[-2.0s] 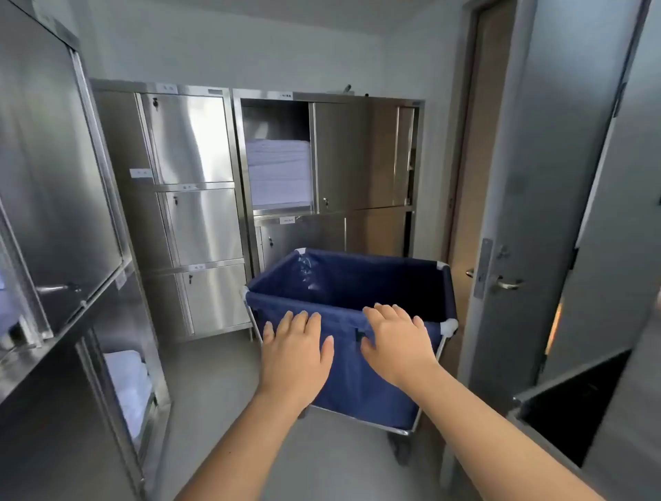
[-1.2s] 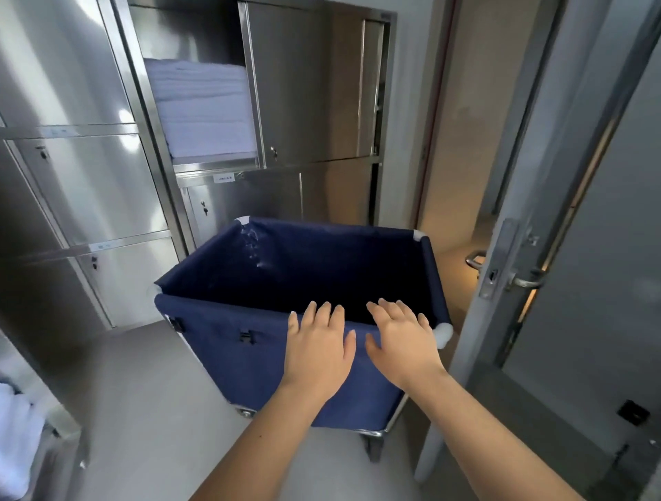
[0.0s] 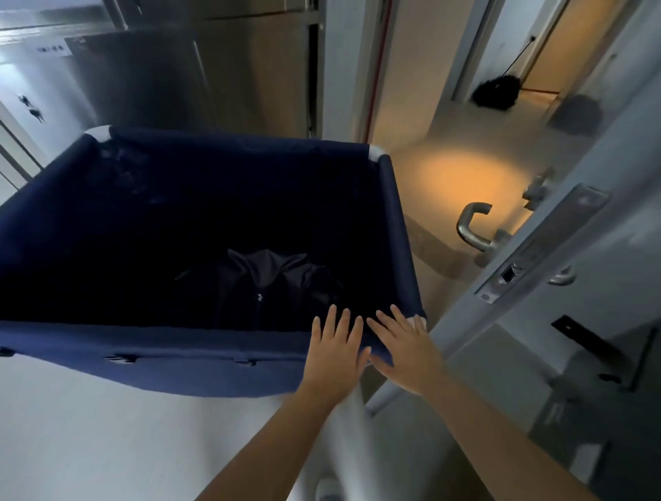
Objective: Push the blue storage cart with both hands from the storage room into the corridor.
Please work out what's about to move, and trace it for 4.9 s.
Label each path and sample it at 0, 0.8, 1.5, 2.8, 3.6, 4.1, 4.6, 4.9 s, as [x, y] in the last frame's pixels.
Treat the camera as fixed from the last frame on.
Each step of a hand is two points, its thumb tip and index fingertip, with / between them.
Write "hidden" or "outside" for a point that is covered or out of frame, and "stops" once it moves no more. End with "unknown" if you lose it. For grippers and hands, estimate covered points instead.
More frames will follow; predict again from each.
blue fabric storage cart: [212, 256] [210, 254] [188, 263] [159, 276] [164, 278] [165, 281] [164, 294] [160, 310]
left hand: [366, 353]/[355, 321] [345, 358]/[333, 349] [266, 404]/[265, 377] [221, 409]/[204, 376] [248, 371]/[215, 351] [236, 393]/[209, 366] outside/[136, 456] outside
right hand: [367, 351]/[366, 315] [348, 367]/[354, 337] [280, 416]/[290, 375] [230, 386]/[228, 348] [243, 344]/[238, 322] [233, 365]/[233, 343] [173, 467]/[175, 427] outside

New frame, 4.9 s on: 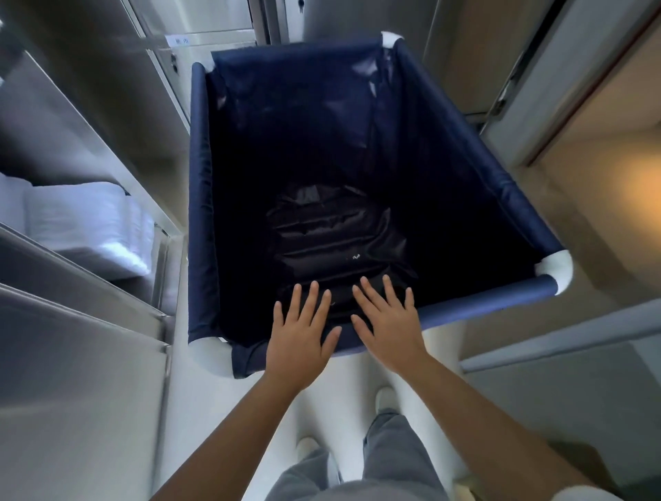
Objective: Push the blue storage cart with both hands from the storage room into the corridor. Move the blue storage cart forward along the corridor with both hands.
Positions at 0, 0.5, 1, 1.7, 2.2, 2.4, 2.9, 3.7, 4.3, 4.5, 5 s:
blue fabric storage cart: [346, 196] [314, 225] [310, 254] [275, 310] [204, 345] [182, 346] [193, 313] [248, 196] [235, 170] [222, 165] [234, 142]
left hand: [338, 320]/[322, 300] [320, 351]/[314, 313] [313, 390]/[301, 349] [252, 477]/[252, 417] outside/[195, 448] outside/[172, 447] [158, 492]/[190, 414] [206, 322]/[218, 294] [180, 278]/[197, 262] [166, 267]/[185, 252] [161, 224]/[181, 214]
right hand: [354, 316]/[358, 293] [372, 336]/[372, 304] [342, 379]/[348, 338] [271, 490]/[295, 418] outside/[234, 465] outside/[211, 466] [183, 497]/[227, 429] [223, 335]/[258, 296] [205, 299]/[246, 273] [190, 290]/[231, 266] [183, 248]/[225, 222]

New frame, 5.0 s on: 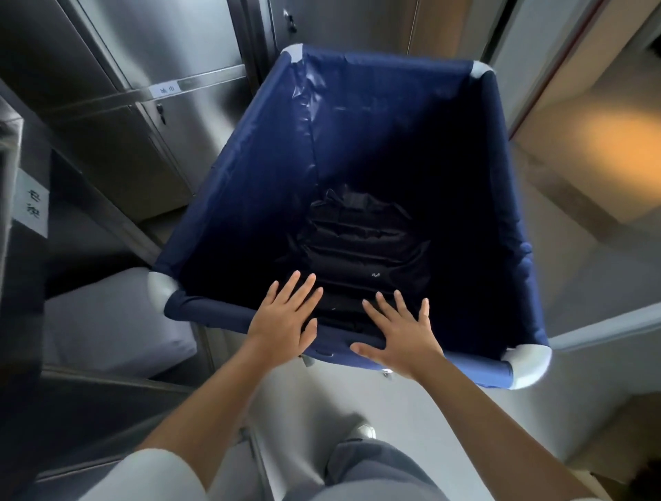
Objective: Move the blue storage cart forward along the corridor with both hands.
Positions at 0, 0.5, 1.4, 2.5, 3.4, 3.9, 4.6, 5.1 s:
blue fabric storage cart: [367, 207] [367, 173] [337, 112] [362, 119] [487, 194] [574, 302] outside outside
left hand: [310, 320]/[312, 298] [309, 268]/[312, 252] [275, 185]/[285, 178] [315, 201]/[318, 192] [533, 308]/[520, 278] [647, 455]/[615, 402] outside outside
right hand: [354, 342]/[365, 295] [344, 290]/[359, 255] [298, 203]/[326, 185] [342, 214]/[358, 192] [568, 307]/[555, 263] outside/[660, 382] outside outside

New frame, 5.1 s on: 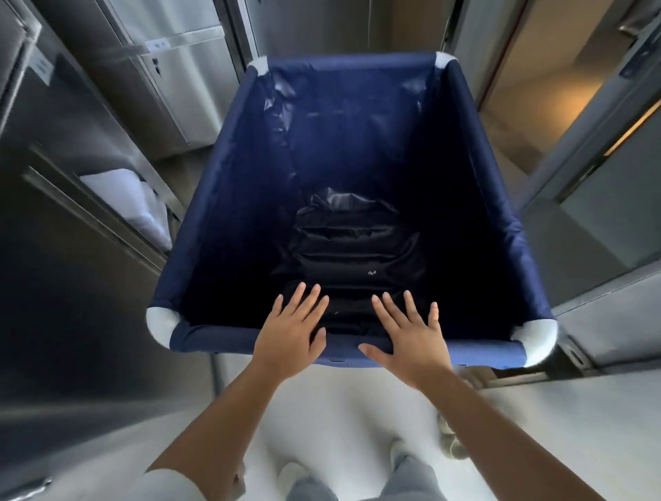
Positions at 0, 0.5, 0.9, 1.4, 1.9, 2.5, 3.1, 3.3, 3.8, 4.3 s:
blue fabric storage cart: [351, 201] [300, 182] [286, 145] [285, 109] [281, 73] [309, 48] [330, 17] [337, 9] outside outside
left hand: [320, 329]/[320, 308] [244, 286]/[256, 271] [210, 225]/[225, 216] [208, 167]/[222, 163] [219, 130]/[233, 126] [244, 85]/[257, 84] [284, 62]/[296, 52] [289, 58]/[305, 50] [311, 37]/[329, 37] [347, 22]/[358, 28]
right hand: [363, 342]/[379, 292] [274, 305]/[303, 265] [230, 247]/[255, 214] [218, 187]/[245, 166] [222, 144]/[252, 129] [244, 100]/[271, 91] [275, 67]/[306, 58] [285, 62]/[316, 56] [308, 46]/[338, 43] [343, 27]/[371, 31]

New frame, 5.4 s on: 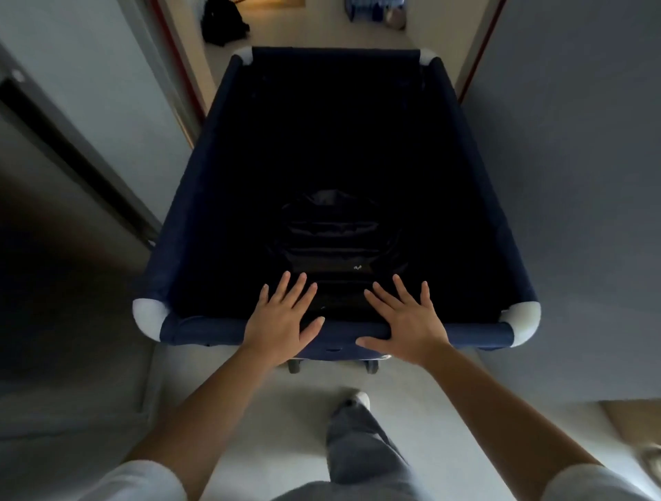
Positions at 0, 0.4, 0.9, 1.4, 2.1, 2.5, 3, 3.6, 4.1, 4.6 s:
blue fabric storage cart: [339, 196] [340, 130] [332, 70] [337, 28] outside outside outside outside outside outside
left hand: [321, 315]/[312, 281] [319, 229]/[312, 208] [321, 146]/[317, 132] [326, 96]/[322, 84] [331, 36]/[327, 36] [332, 15]/[329, 12] outside outside outside outside
right hand: [359, 340]/[365, 283] [351, 244]/[356, 210] [347, 158]/[355, 138] [349, 97]/[353, 87] [349, 40]/[354, 35] [347, 13]/[352, 11] outside outside outside outside

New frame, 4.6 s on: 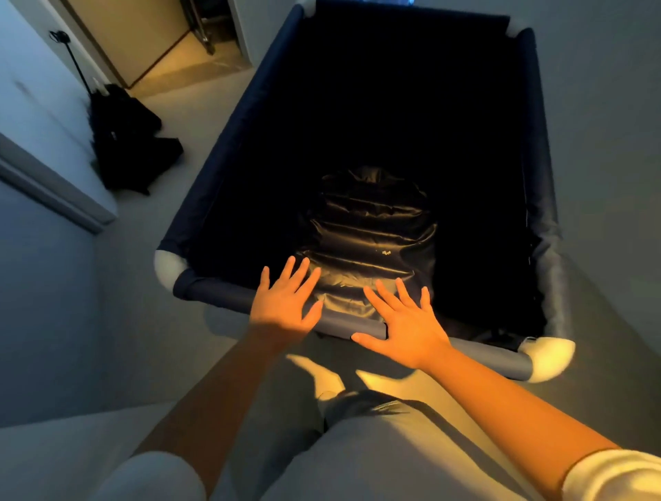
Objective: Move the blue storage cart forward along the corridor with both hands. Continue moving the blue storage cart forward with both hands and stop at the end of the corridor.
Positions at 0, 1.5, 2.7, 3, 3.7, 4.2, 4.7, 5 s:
blue fabric storage cart: [390, 178] [281, 88] [221, 18] [200, 11] outside outside outside outside
left hand: [319, 300]/[316, 266] [217, 163]/[229, 146] [164, 69]/[187, 69] [150, 58]/[170, 48] [140, 16]/[159, 11] outside outside outside
right hand: [355, 336]/[366, 282] [207, 181]/[238, 149] [141, 73]/[184, 67] [127, 59]/[164, 50] [114, 12]/[148, 17] outside outside outside

